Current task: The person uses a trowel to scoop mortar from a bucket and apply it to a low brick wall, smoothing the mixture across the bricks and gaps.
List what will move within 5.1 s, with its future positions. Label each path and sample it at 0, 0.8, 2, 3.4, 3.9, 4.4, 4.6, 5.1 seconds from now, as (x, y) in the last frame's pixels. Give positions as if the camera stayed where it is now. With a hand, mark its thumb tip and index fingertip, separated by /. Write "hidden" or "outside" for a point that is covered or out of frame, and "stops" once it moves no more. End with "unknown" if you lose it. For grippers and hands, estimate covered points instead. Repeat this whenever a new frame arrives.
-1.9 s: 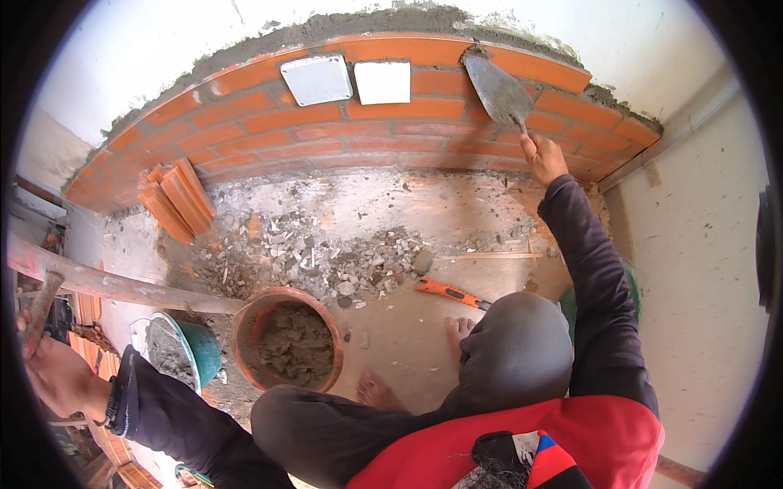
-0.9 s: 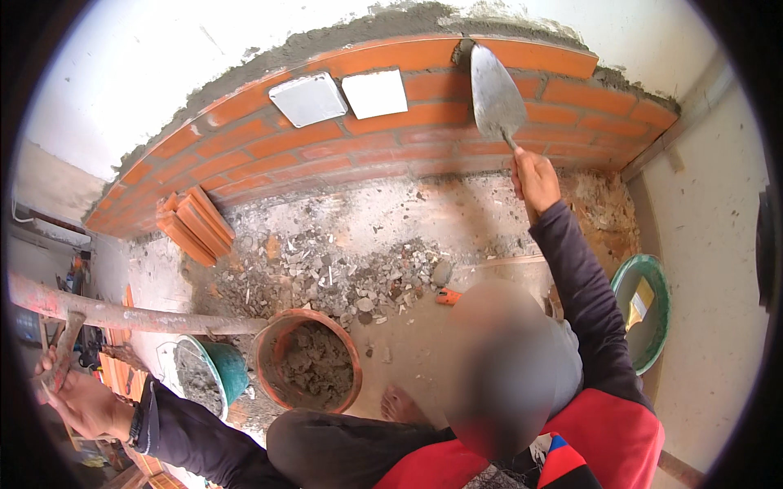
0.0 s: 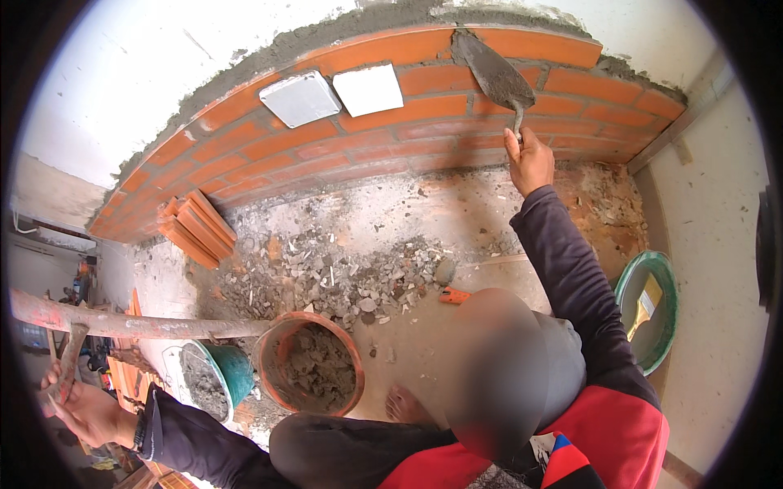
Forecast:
steel masonry trowel: (503, 81) (489, 98) (526, 101) (502, 85) (510, 99) (523, 96) (543, 99) (509, 96)
right hand: (504, 132)/(517, 146) (495, 144)/(496, 162) (536, 144)/(543, 154) (536, 123)/(546, 155) (544, 132)/(556, 146) (550, 136)/(559, 145) (557, 143)/(561, 154) (527, 141)/(534, 159)

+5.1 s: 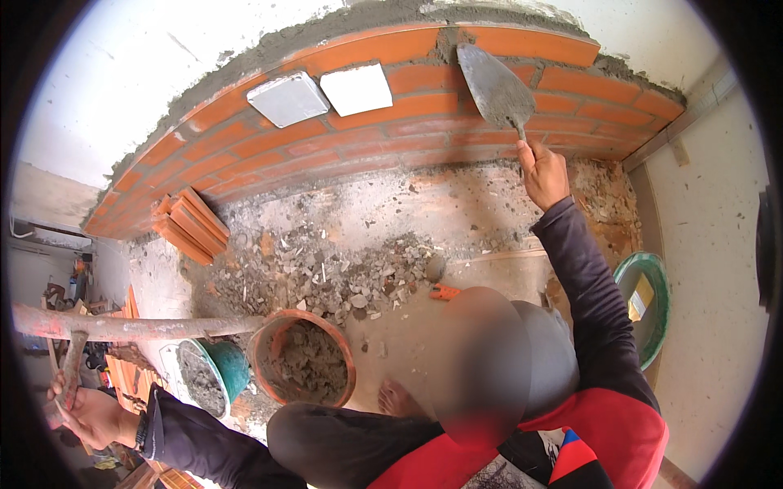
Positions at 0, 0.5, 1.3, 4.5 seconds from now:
steel masonry trowel: (500, 94) (493, 89) (476, 105) (332, 325)
right hand: (518, 140)/(525, 158) (511, 138)/(519, 155) (462, 156)/(476, 167) (354, 280)/(335, 280)

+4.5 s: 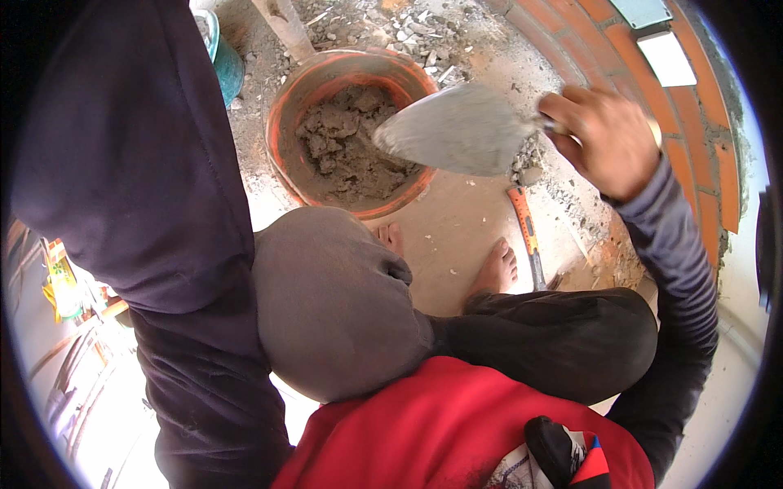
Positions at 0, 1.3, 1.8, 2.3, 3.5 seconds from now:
steel masonry trowel: (471, 130) (593, 150) (696, 201) (696, 221) (695, 235)
right hand: (564, 129)/(550, 107) (603, 209)/(605, 204) (673, 238)/(670, 254) (680, 251)/(676, 260) (681, 263)/(674, 268)

